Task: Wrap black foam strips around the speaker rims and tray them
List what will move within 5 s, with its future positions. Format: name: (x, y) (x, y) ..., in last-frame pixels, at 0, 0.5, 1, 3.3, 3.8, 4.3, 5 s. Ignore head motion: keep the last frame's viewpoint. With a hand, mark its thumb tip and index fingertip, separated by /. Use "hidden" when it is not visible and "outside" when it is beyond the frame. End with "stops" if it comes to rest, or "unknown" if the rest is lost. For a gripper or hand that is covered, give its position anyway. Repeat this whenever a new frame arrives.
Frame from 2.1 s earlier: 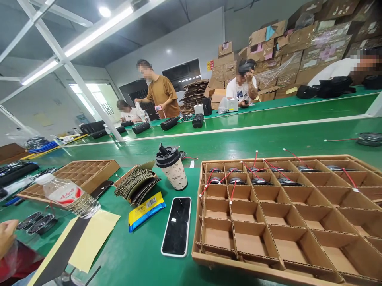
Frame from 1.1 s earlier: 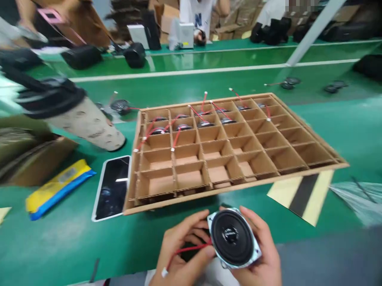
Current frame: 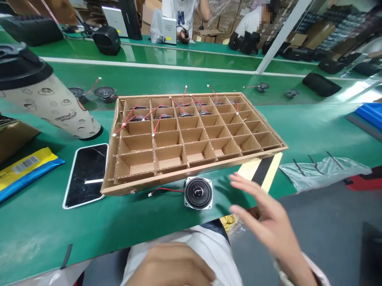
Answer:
round black speaker with red wire: (198, 193) (198, 193) (198, 193) hidden hidden (187, 216) (196, 219)
black foam strip: hidden hidden hidden hidden hidden (238, 230) (225, 215)
right hand: (232, 202)/(232, 182) (267, 189)/(263, 181) (257, 184)/(252, 182) unknown

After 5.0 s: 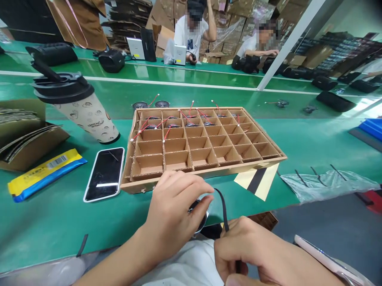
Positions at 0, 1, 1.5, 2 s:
black foam strip: (224, 208) (220, 181) (220, 183) (217, 172)
left hand: (208, 192)/(211, 198) (179, 200)/(164, 206) (180, 200)/(169, 204) (180, 200)/(166, 207)
right hand: outside/(228, 280) (253, 162)/(246, 170) (260, 168)/(262, 170) (258, 144)/(254, 144)

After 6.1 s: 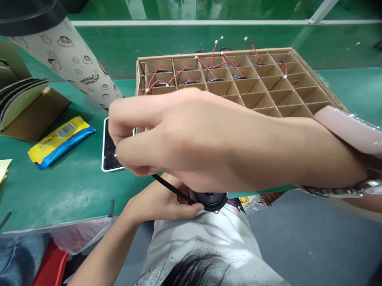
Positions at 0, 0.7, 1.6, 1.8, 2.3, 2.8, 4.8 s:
black foam strip: (172, 188) (177, 193) (186, 197) (181, 191) (180, 190) (178, 195) hidden
left hand: (201, 205)/(196, 196) (204, 204)/(199, 199) (199, 200)/(195, 198) (192, 203)/(186, 196) (164, 227)/(161, 215) (194, 208)/(190, 190) (206, 208)/(205, 199)
right hand: (172, 155)/(168, 165) (166, 157)/(173, 170) (181, 169)/(174, 177) (177, 165)/(173, 173) (184, 157)/(171, 164) (183, 172)/(174, 177) (185, 183)/(176, 194)

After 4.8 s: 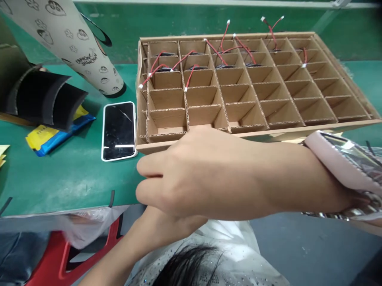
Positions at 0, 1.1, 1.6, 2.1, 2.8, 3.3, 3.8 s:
round black speaker with red wire: hidden hidden (193, 196) (195, 188) (199, 201) (200, 203) (197, 205)
black foam strip: hidden hidden hidden (178, 178) (189, 197) hidden hidden
left hand: (208, 203)/(207, 193) (193, 198)/(192, 191) (188, 192)/(182, 200) (186, 182)/(187, 187) (193, 197)/(184, 197) (215, 159)/(216, 159) (182, 196)/(197, 189)
right hand: (188, 176)/(178, 188) (183, 172)/(168, 186) (186, 170)/(175, 172) (196, 164)/(180, 170) (184, 171)/(186, 176) unknown

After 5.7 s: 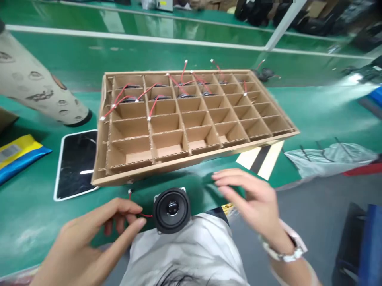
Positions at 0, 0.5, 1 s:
round black speaker with red wire: (172, 210) (216, 101) (237, 50)
right hand: (220, 187)/(217, 185) (252, 169)/(250, 161) (265, 157)/(260, 155)

